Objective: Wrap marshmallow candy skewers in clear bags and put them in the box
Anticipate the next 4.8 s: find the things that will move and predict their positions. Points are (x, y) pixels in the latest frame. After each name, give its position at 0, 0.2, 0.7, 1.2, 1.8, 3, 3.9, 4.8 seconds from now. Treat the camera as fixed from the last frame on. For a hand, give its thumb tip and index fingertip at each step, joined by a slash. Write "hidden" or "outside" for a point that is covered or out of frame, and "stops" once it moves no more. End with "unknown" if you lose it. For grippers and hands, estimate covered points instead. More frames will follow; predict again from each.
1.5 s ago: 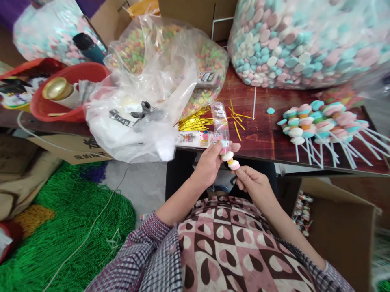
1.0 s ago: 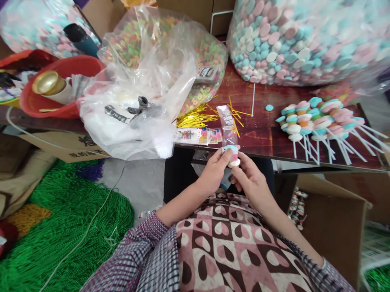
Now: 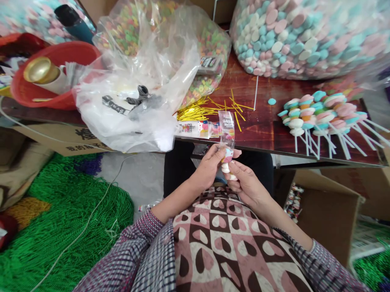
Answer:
pastel marshmallow skewer: (227, 165) (225, 166) (228, 157) (226, 161) (224, 160) (224, 159) (222, 155) (220, 145)
clear printed candy bag: (227, 135) (225, 137) (221, 131) (219, 134) (217, 141) (213, 141) (212, 141) (214, 131)
left hand: (229, 147)/(230, 150) (228, 146)/(227, 151) (228, 143)/(227, 141) (225, 144)/(229, 144) (221, 141)/(227, 143) (222, 148)/(224, 147) (218, 136)/(225, 144) (230, 153)/(227, 138)
right hand: (228, 163)/(226, 169) (226, 164)/(224, 169) (223, 159)/(226, 170) (223, 160)/(221, 166) (220, 161)/(221, 165) (235, 180)/(230, 183) (234, 169)/(228, 173) (229, 162)/(222, 163)

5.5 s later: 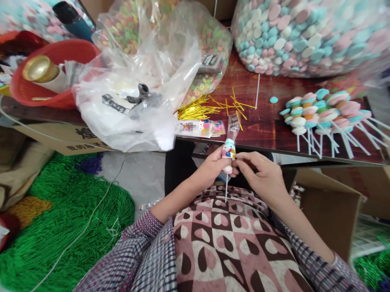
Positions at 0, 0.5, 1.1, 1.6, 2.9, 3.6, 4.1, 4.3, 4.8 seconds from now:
pastel marshmallow skewer: (229, 157) (230, 159) (232, 161) (235, 160) (232, 158) (231, 157) (238, 154) (237, 150) (226, 149)
clear printed candy bag: (232, 137) (234, 141) (238, 142) (242, 143) (234, 143) (234, 144) (240, 139) (234, 134) (217, 142)
left hand: (237, 160)/(234, 155) (238, 163)/(237, 159) (237, 163)/(240, 151) (236, 166)/(232, 158) (237, 161)/(228, 150) (233, 159)/(226, 160) (233, 164)/(235, 167) (232, 156)/(233, 154) (214, 121)/(218, 124)
right hand: (241, 160)/(236, 158) (239, 161)/(234, 160) (240, 164)/(237, 167) (241, 170)/(239, 171) (241, 163)/(237, 163) (234, 171)/(232, 180) (231, 168)/(229, 168) (235, 167)/(234, 165) (236, 166)/(238, 151)

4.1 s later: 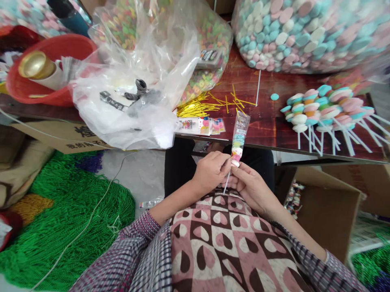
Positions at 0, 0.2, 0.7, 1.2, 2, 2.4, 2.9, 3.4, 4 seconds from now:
pastel marshmallow skewer: (236, 152) (236, 148) (224, 146) (227, 150) (224, 148) (220, 142) (222, 122) stops
clear printed candy bag: (239, 137) (233, 132) (215, 140) (219, 144) (219, 142) (216, 138) (222, 124) stops
left hand: (231, 162)/(234, 165) (231, 154)/(232, 151) (212, 118)/(217, 122) (222, 127)/(221, 136) (226, 129)/(225, 138) (220, 124)/(222, 135) (234, 140)/(235, 146) (238, 145)/(235, 152) (240, 141)/(244, 137)
right hand: (230, 166)/(228, 165) (234, 164)/(232, 163) (235, 164)/(237, 148) (233, 161)/(229, 151) (232, 161)/(228, 162) (231, 159)/(228, 164) (235, 154)/(231, 155) (237, 155)/(230, 144) (230, 159)/(225, 168)

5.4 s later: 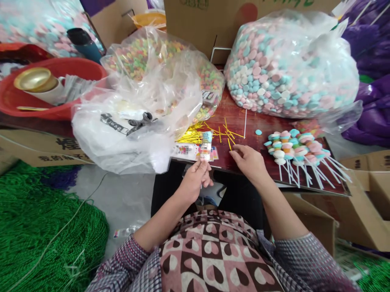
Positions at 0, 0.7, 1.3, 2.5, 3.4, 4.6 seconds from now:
pastel marshmallow skewer: (206, 148) (197, 147) (196, 146) (203, 147) (213, 148) (223, 150)
clear printed candy bag: (206, 148) (197, 148) (196, 147) (203, 148) (213, 149) (223, 150)
gold twist tie: hidden (231, 138) (225, 125) (224, 137) (212, 166) (218, 166)
left hand: (210, 159)/(210, 170) (201, 156)/(203, 166) (200, 156)/(203, 165) (208, 156)/(209, 165) (210, 158)/(211, 171) (217, 161)/(218, 173)
right hand: (231, 152)/(231, 150) (236, 142)/(235, 145) (223, 135)/(222, 136) (224, 146)/(225, 144) (216, 167)/(212, 169) (221, 168)/(218, 169)

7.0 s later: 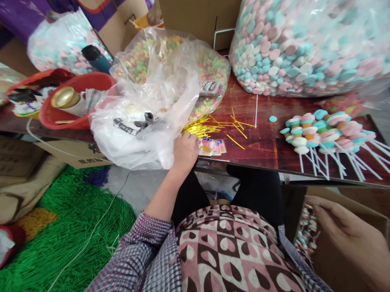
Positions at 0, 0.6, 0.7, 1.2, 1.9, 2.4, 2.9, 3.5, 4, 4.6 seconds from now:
clear printed candy bag: (204, 146) (238, 158) (245, 163) (245, 168) (242, 173) (238, 166) (227, 154) (223, 153) (226, 158) (233, 164)
pastel marshmallow skewer: (299, 140) (299, 140) (299, 140) (299, 140) (299, 140) (299, 140) (297, 137) (279, 154) (267, 164) (269, 170)
left hand: (198, 140)/(197, 143) (239, 163)/(236, 164) (243, 167)/(238, 158) (238, 164)/(229, 174) (236, 161)/(229, 173) (230, 155)/(225, 169) (218, 147)/(218, 162) (215, 148)/(212, 162) (215, 150)/(215, 162) (220, 155)/(213, 167)
right hand: (311, 208)/(310, 200) (239, 160)/(233, 160) (246, 163)/(240, 163) (261, 161)/(260, 177) (255, 162)/(255, 172) (290, 155)/(279, 158) (303, 152)/(294, 159) (305, 174)/(298, 169) (301, 181)/(295, 176) (307, 186)/(300, 181)

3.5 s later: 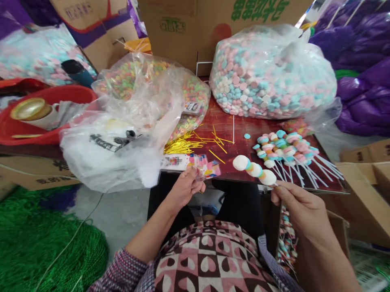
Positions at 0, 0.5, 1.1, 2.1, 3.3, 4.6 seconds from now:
clear printed candy bag: (206, 170) (209, 174) (215, 181) (213, 189) (204, 172) (210, 168)
pastel marshmallow skewer: (254, 170) (245, 179) (247, 184) (224, 191) (205, 172) (209, 165)
left hand: (197, 165)/(196, 179) (198, 167)/(199, 179) (202, 172)/(196, 184) (192, 165)/(206, 168) (218, 173)/(218, 183) (215, 167)/(219, 167)
right hand: (275, 187)/(269, 183) (272, 194)/(268, 189) (278, 198)/(273, 193) (252, 202)/(248, 204) (220, 198)/(218, 202) (224, 195)/(219, 182)

